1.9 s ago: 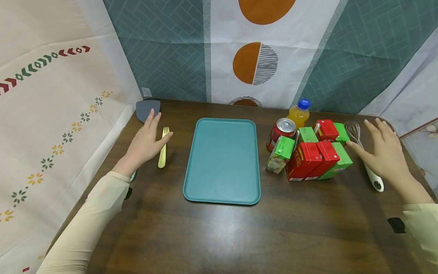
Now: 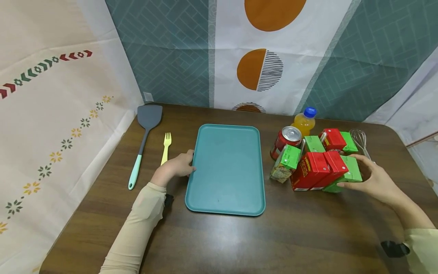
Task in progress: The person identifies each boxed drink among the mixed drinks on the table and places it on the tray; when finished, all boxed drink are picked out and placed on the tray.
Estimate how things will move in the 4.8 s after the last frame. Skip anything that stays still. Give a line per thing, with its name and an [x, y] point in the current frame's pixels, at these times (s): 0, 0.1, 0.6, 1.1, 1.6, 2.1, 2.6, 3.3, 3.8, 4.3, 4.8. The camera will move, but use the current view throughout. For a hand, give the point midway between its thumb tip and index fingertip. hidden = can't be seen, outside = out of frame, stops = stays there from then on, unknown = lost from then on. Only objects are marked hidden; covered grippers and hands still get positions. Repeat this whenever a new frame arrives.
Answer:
green chrysanthemum tea carton: [347, 174] [348, 175] [365, 185] [375, 175] [271, 150] [222, 139] [212, 134] [208, 128] stops
right hand: [342, 172] [344, 173] [369, 183] [379, 175] [269, 150] [220, 133] [210, 128] [206, 122] [206, 129] [243, 163] [306, 178]

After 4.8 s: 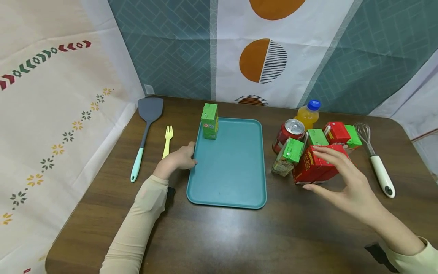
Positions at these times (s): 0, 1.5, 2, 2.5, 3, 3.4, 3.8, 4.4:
red herbal tea carton: [337, 157] [338, 166] [359, 176] [357, 176] [281, 151] [249, 131] [237, 124] [233, 119]
right hand: [308, 171] [338, 164] [368, 174] [367, 170] [284, 145] [249, 122] [235, 114] [230, 109]

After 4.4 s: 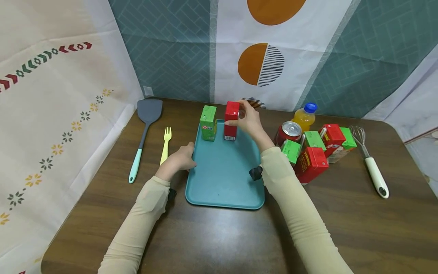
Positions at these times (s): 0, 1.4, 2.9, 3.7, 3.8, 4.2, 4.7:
red herbal tea carton: [311, 165] [311, 165] [310, 167] [319, 175] [319, 178] [299, 163] [253, 141]
right hand: [229, 111] [283, 138] [317, 162] [323, 174] [324, 177] [303, 161] [256, 137]

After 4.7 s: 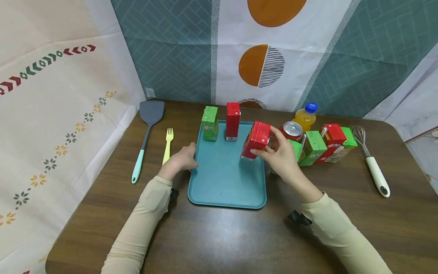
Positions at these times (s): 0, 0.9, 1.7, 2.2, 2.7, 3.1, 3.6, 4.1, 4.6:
red herbal tea carton: [255, 141] [250, 126] [251, 119] stops
green-topped juice carton: [295, 150] [295, 150] [295, 150] [295, 150] [295, 150] [295, 150] [289, 156] stops
right hand: [257, 137] [252, 119] [252, 118] [255, 118] [275, 135] [286, 154] stops

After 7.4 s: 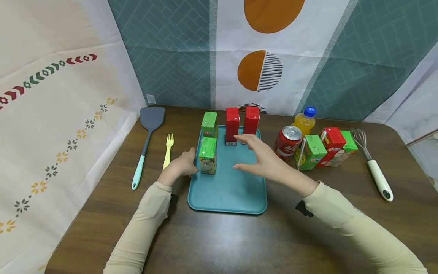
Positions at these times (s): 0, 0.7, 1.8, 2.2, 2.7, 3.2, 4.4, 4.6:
green-topped peach juice carton: [346, 147] [346, 147] [346, 147] [346, 146] [351, 152] [363, 151] [264, 146] [253, 147]
right hand: [233, 152] [291, 154] [341, 141] [339, 145] [350, 149] [366, 145] [260, 144] [248, 144]

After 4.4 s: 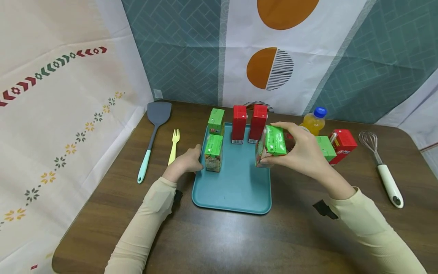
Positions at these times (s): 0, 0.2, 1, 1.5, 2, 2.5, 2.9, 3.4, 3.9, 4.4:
green-topped peach juice carton: [271, 145] [260, 146] [242, 154] stops
red milk carton with straw: [342, 145] [342, 145] [342, 145] [342, 145] [342, 145] [342, 145] [342, 145] [343, 146] [344, 151] [357, 152]
right hand: [267, 143] [255, 143] [236, 149] [239, 149] [291, 149] [343, 146] [352, 140] [337, 146] [339, 150] [357, 150]

